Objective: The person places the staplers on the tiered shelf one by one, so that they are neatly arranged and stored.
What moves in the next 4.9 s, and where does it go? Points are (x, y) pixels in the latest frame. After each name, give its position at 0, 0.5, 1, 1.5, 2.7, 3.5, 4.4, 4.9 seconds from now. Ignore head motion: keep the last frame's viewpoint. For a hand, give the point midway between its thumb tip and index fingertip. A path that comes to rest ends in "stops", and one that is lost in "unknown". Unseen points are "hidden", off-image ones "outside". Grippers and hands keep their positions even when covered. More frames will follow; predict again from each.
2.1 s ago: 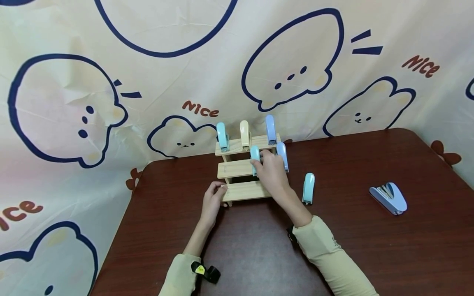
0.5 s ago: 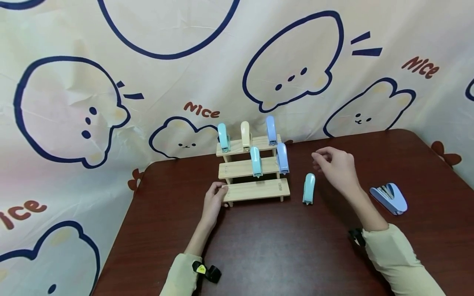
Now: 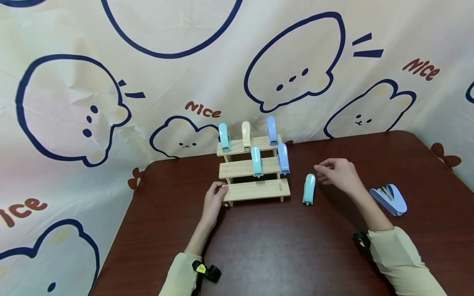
turquoise stapler: (309, 189) (309, 189) (309, 189) (309, 189) (316, 181) (319, 166) (317, 146) (298, 142)
right hand: (311, 168) (311, 171) (307, 177) (303, 183) (309, 180) (316, 160) (317, 141) (299, 134)

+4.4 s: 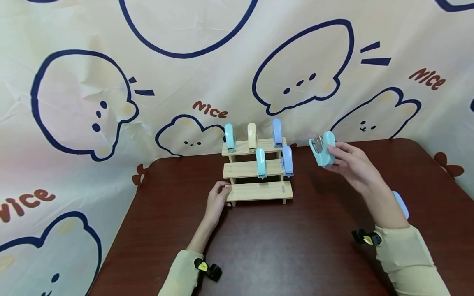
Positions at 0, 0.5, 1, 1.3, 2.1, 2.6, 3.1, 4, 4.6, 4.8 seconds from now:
turquoise stapler: (323, 150) (304, 145) (283, 144) (269, 147) (240, 161) (239, 165) stops
right hand: (323, 145) (305, 138) (282, 140) (270, 141) (237, 154) (233, 157) (232, 156) (237, 152) (300, 146) (327, 146)

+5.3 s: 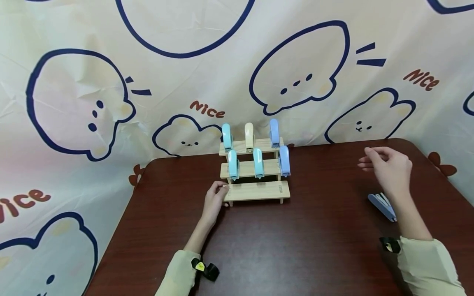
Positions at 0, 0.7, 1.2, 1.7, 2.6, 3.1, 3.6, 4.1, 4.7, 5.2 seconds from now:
periwinkle blue stapler: (384, 207) (384, 207) (387, 206) (386, 200) (379, 172) (365, 163) (360, 163) (349, 164) (316, 174) (298, 186)
right hand: (361, 149) (385, 173) (383, 191) (384, 191) (372, 161) (371, 150) (362, 156) (352, 156) (317, 165) (296, 177)

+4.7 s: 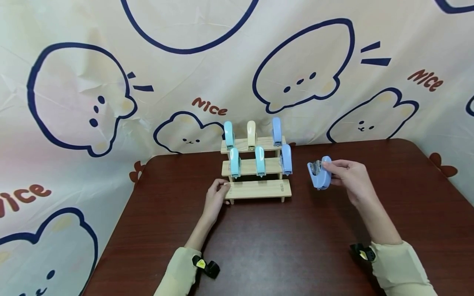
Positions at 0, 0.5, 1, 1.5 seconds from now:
periwinkle blue stapler: (320, 173) (301, 185) (288, 191) (278, 190)
right hand: (319, 164) (298, 176) (283, 185) (271, 184)

